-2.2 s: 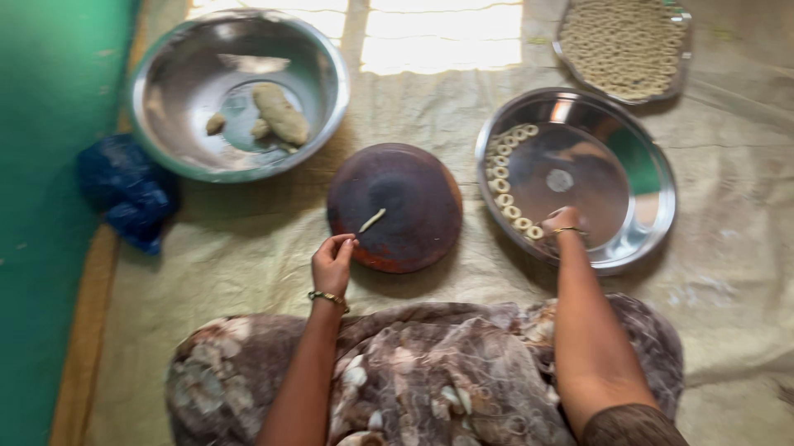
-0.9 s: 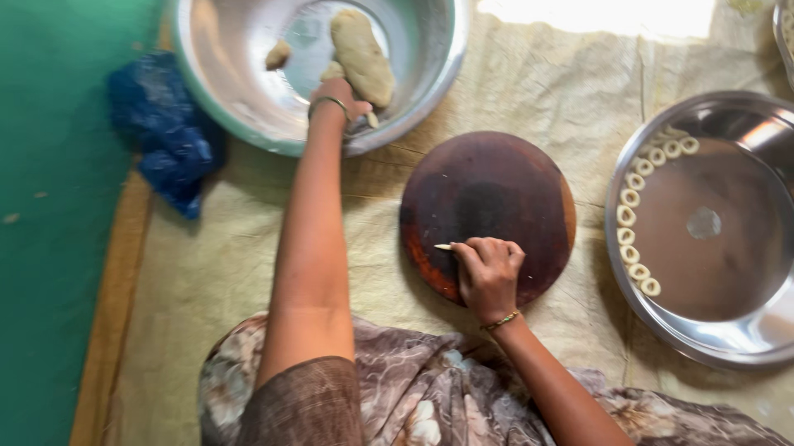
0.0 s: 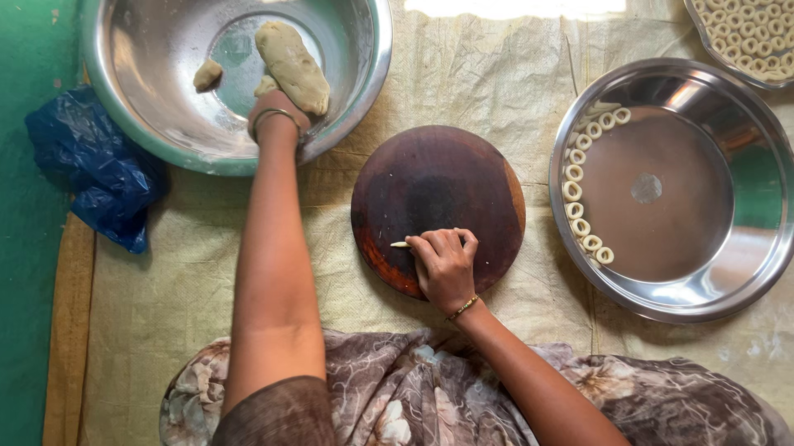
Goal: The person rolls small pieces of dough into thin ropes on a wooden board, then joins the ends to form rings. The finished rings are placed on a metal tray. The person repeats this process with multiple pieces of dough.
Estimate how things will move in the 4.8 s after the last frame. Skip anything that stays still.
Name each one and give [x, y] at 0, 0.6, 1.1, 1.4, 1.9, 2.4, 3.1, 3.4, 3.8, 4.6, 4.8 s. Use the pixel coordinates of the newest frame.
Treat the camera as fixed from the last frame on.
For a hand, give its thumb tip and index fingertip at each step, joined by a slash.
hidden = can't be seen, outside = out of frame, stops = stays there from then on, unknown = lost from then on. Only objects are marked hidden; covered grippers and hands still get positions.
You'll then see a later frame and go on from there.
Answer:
small rolled piece of dough: [403, 244] [440, 218] [426, 276] [438, 297] [462, 249] [458, 248] [440, 294] [428, 323] [400, 316] [349, 302] [339, 304]
small rolled piece of dough: [334, 170] [359, 221] [420, 277] [422, 286] [463, 257] [449, 256] hidden hidden hidden hidden hidden
left hand: [302, 123]/[287, 114] [338, 199]/[354, 186] [405, 259]/[416, 248] [423, 260]/[431, 257] [436, 242]/[402, 210] [396, 239]/[379, 224] [407, 244]/[435, 234] [394, 253]/[431, 235] [388, 279]/[437, 234] [327, 268]/[342, 252] [320, 266]/[326, 256]
right hand: [414, 246]/[409, 238] [452, 225]/[456, 211] [445, 286]/[445, 281] [488, 275]/[483, 269] [508, 244]/[508, 234] [469, 245]/[471, 227] [415, 291]/[418, 279] [455, 301]/[445, 272] [413, 386]/[407, 313] [405, 387]/[421, 345] [463, 361]/[464, 347]

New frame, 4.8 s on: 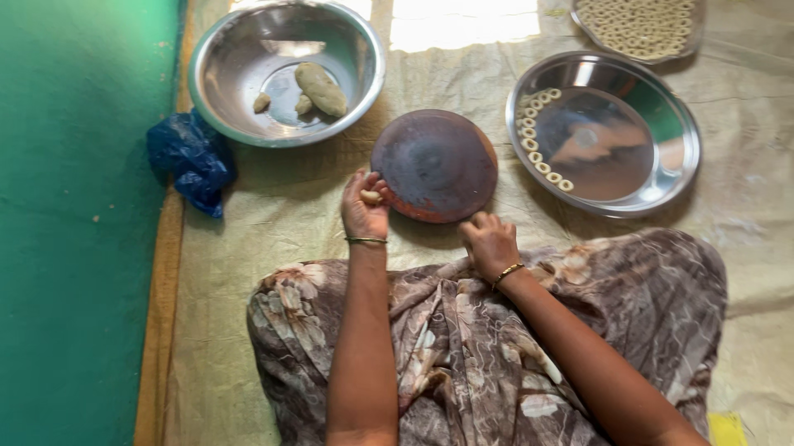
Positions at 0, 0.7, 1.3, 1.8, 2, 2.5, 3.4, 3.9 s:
small rolled piece of dough: [371, 197] [383, 220] [383, 200] [383, 182] [385, 193] [392, 190] [397, 214] hidden
left hand: [356, 176]/[360, 173] [371, 195]/[369, 193] [355, 177]/[378, 194] [358, 172]/[385, 168] [356, 172]/[381, 181] [393, 184]/[385, 180] [409, 206]/[404, 201] [401, 187]/[410, 199]
right hand: [464, 246]/[463, 239] [474, 296]/[472, 296] [461, 283]/[455, 277] [479, 185]/[498, 175] [476, 191]/[495, 178] [483, 192]/[492, 190] [560, 164]/[601, 147] [660, 139]/[706, 136]

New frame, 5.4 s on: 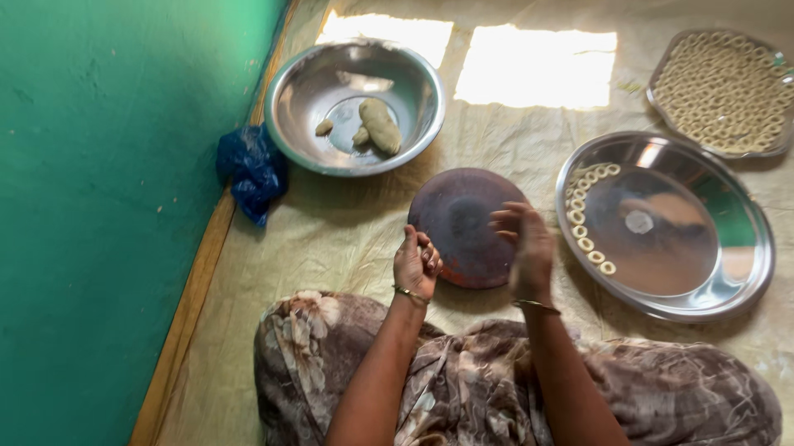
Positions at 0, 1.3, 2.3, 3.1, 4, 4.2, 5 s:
left hand: [405, 229]/[424, 240] [401, 221]/[440, 205] [430, 223]/[445, 210] [413, 227]/[458, 207] [397, 219]/[434, 199] [395, 218]/[435, 200] [402, 232]/[443, 201]
right hand: [532, 210]/[506, 210] [442, 219]/[455, 190] [499, 225]/[494, 208] [470, 197]/[482, 161] [414, 266]/[421, 217] [419, 261]/[430, 215] [440, 228]/[456, 188]

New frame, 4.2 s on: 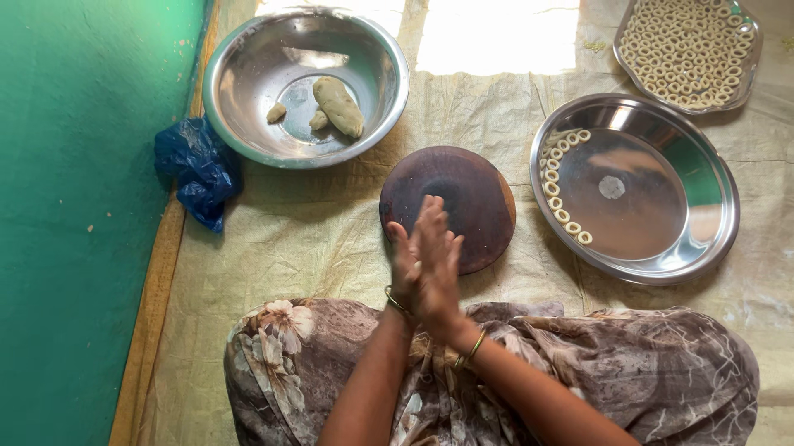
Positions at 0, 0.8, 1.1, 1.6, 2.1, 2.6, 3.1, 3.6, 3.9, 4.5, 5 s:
small rolled piece of dough: hidden hidden hidden hidden hidden hidden [444, 239] [438, 220] [457, 211] [446, 231] [448, 210]
left hand: [387, 222]/[427, 195] [398, 240]/[437, 198] [397, 238]/[443, 202] [399, 235]/[447, 200] [385, 230]/[427, 192] [373, 224]/[423, 191] [377, 223]/[436, 203] [386, 218]/[420, 208] [395, 221]/[386, 223] [410, 226]/[404, 221] [406, 222]/[403, 221]
right hand: [419, 270]/[425, 218] [439, 232]/[452, 185] [436, 223]/[457, 173] [462, 185]/[476, 135] [412, 271]/[425, 213] [399, 295]/[408, 230] [430, 180]/[430, 157] [463, 219]/[456, 208] [487, 182]/[496, 169] [433, 247]/[448, 210] [438, 198]/[449, 163]

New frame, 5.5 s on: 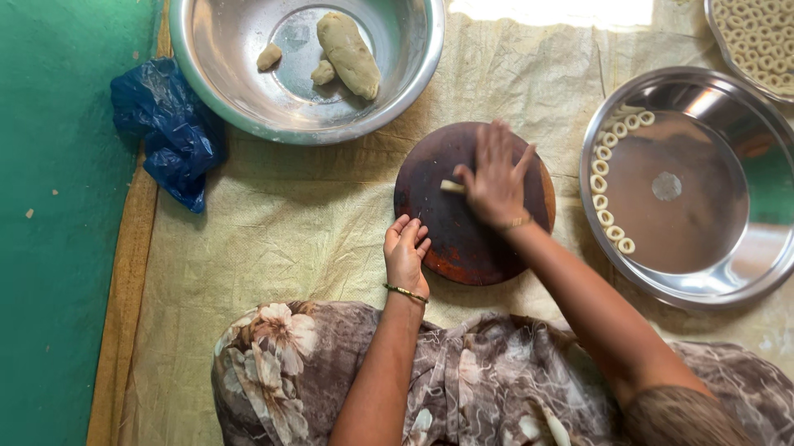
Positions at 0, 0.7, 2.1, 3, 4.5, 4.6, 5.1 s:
small rolled piece of dough: [466, 190] [491, 220] [491, 220] [491, 220] [491, 220] [491, 220] [477, 214]
left hand: [413, 223]/[409, 216] [424, 224]/[422, 217] [537, 335]/[537, 323] [504, 343]/[507, 321] [523, 310]/[506, 278] [516, 303]/[504, 277] [444, 245]/[431, 231]
right hand: [459, 167]/[483, 126] [600, 321]/[604, 282] outside outside/[779, 444] outside outside [498, 209]/[527, 167]

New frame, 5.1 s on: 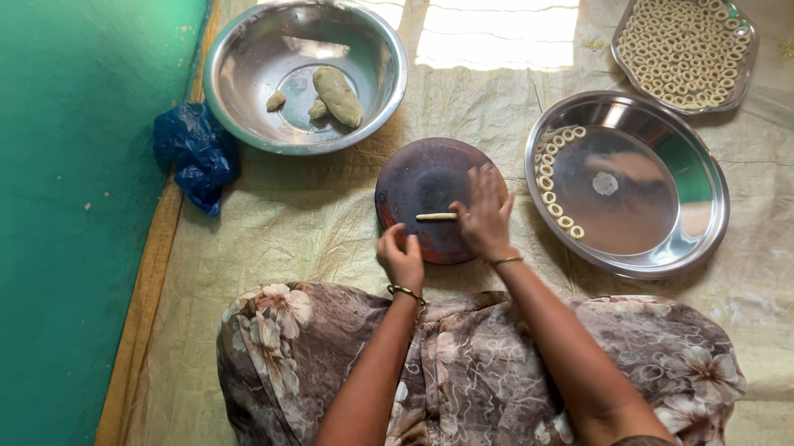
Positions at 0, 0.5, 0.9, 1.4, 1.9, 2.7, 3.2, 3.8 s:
small rolled piece of dough: [443, 216] [447, 221] [449, 188] [450, 225] [452, 228] [440, 228] [443, 257] [443, 204]
left hand: [412, 237]/[401, 226] [395, 235]/[381, 235] [398, 241]/[386, 235] [389, 230]/[367, 226] [490, 220]/[455, 191] [498, 212]/[471, 174] [494, 274]/[470, 234] [494, 172]/[472, 137]
right hand: [454, 203]/[475, 168] [436, 215]/[450, 188] [441, 149]/[457, 127] [460, 217]/[470, 183] [538, 183]/[546, 174] [544, 179]/[552, 168] [547, 178]/[563, 168] [545, 175]/[556, 164]

